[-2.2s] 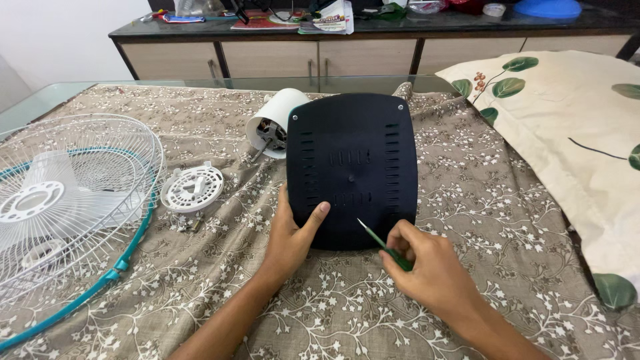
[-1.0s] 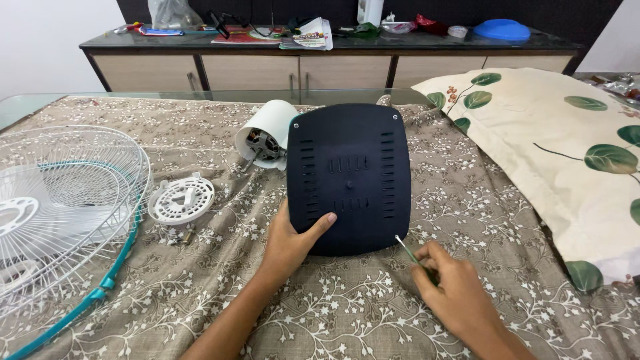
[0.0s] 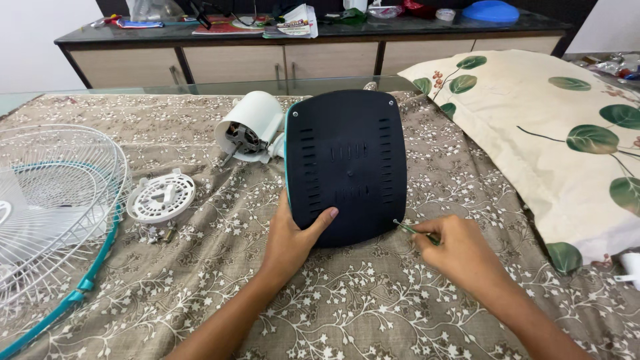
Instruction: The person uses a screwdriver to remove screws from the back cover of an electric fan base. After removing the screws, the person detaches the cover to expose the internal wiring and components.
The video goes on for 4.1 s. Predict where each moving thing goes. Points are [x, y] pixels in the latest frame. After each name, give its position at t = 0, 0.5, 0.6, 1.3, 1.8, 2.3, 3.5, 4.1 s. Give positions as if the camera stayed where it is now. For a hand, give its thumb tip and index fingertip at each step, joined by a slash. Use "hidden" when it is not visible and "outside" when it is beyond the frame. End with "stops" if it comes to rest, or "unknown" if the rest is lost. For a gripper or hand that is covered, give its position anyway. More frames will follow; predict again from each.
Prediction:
left hand: [336, 211]/[307, 178] [339, 210]/[319, 188] stops
right hand: [416, 240]/[416, 232] [422, 236]/[412, 231] [424, 237]/[415, 230] [429, 236]/[426, 232] [423, 248]/[421, 236] [428, 245]/[414, 227] stops

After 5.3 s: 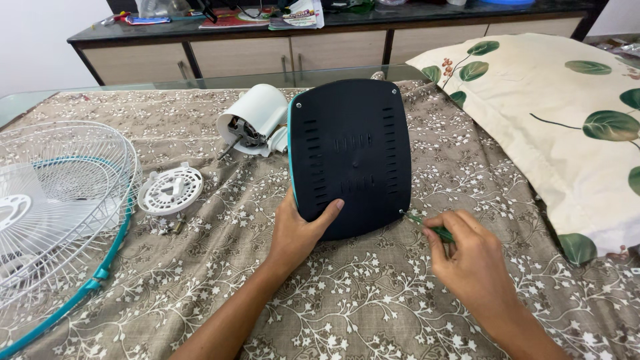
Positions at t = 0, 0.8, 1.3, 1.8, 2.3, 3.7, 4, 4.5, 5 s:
right hand: [426, 236]/[426, 226] [429, 237]/[428, 225] [430, 235]/[426, 223] [432, 232]/[434, 227] [434, 239]/[430, 225] [433, 239]/[426, 219] [420, 233]/[435, 205] [431, 232]/[430, 229] [430, 238]/[425, 228]

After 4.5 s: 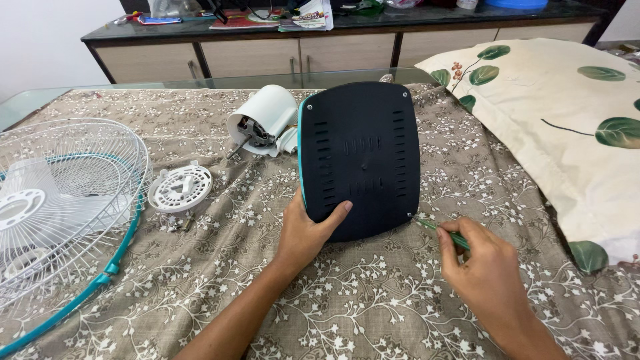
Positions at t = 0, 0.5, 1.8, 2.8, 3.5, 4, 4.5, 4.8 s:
right hand: [441, 237]/[440, 234] [440, 243]/[434, 233] [428, 234]/[442, 215] [426, 236]/[444, 212] [437, 241]/[438, 228] [425, 242]/[445, 215] [441, 238]/[442, 231] [443, 242]/[438, 237]

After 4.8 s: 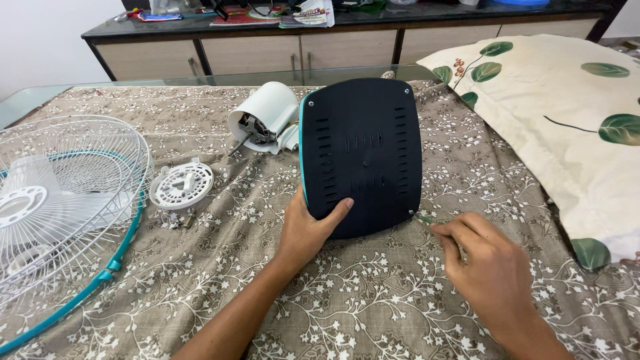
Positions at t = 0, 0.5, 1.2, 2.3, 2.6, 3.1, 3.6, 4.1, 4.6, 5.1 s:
green screwdriver: [435, 226] [446, 226] [424, 219] [519, 195] [525, 195] [383, 239] [350, 257] [348, 257] [337, 246] [335, 243]
left hand: [350, 204]/[332, 184] [350, 203]/[332, 184] [349, 204]/[332, 182] [350, 203]/[332, 183] [350, 203]/[331, 180] [336, 189]/[334, 191] stops
right hand: [443, 237]/[438, 232] [450, 238]/[448, 230] [409, 222]/[421, 213] [506, 209]/[511, 201] [511, 205]/[517, 190] [387, 258]/[388, 246] [353, 268]/[356, 259] [346, 262]/[348, 255] [336, 254]/[343, 255] [347, 265]/[341, 240]

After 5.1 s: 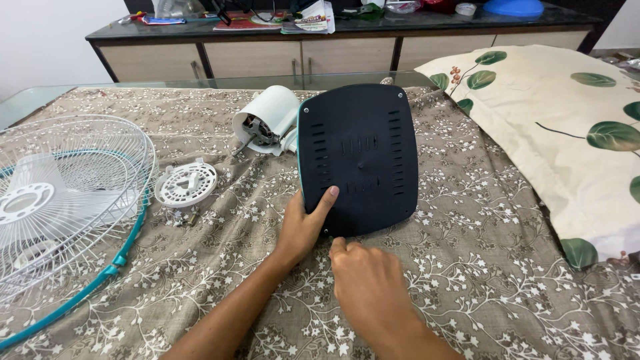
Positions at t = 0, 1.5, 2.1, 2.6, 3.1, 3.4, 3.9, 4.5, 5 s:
right hand: [345, 262]/[340, 238] [339, 260]/[330, 242] [337, 248]/[348, 252] [331, 252]/[334, 247] [342, 249]/[351, 257] [333, 252]/[340, 249] [325, 250]/[338, 229] [339, 245]/[356, 254] [331, 255]/[338, 243]

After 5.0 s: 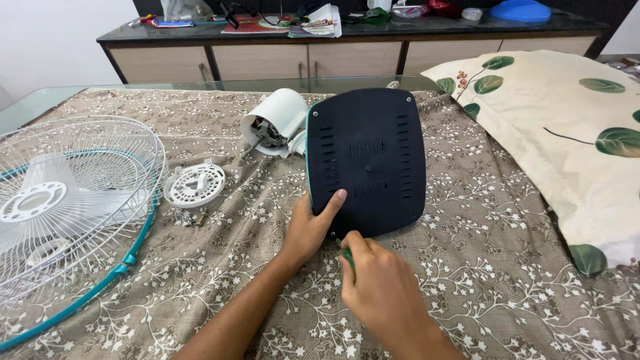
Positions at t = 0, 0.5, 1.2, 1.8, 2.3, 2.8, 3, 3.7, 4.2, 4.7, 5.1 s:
green screwdriver: [346, 253] [350, 250] [348, 246] [346, 240] [346, 244] [348, 246] [344, 244] [352, 247] [349, 247] [344, 245] [351, 251]
left hand: [342, 193]/[341, 196] [342, 192]/[341, 196] [337, 192]/[340, 198] [330, 188]/[338, 193] stops
right hand: [340, 256]/[347, 245] [342, 251]/[360, 251] [336, 255]/[355, 243] [350, 246]/[356, 242] [344, 257]/[345, 231] [349, 254]/[358, 248] [352, 260]/[352, 251] [353, 250]/[359, 233] [354, 258]/[348, 238] [358, 266]/[344, 251] [352, 261]/[351, 238]

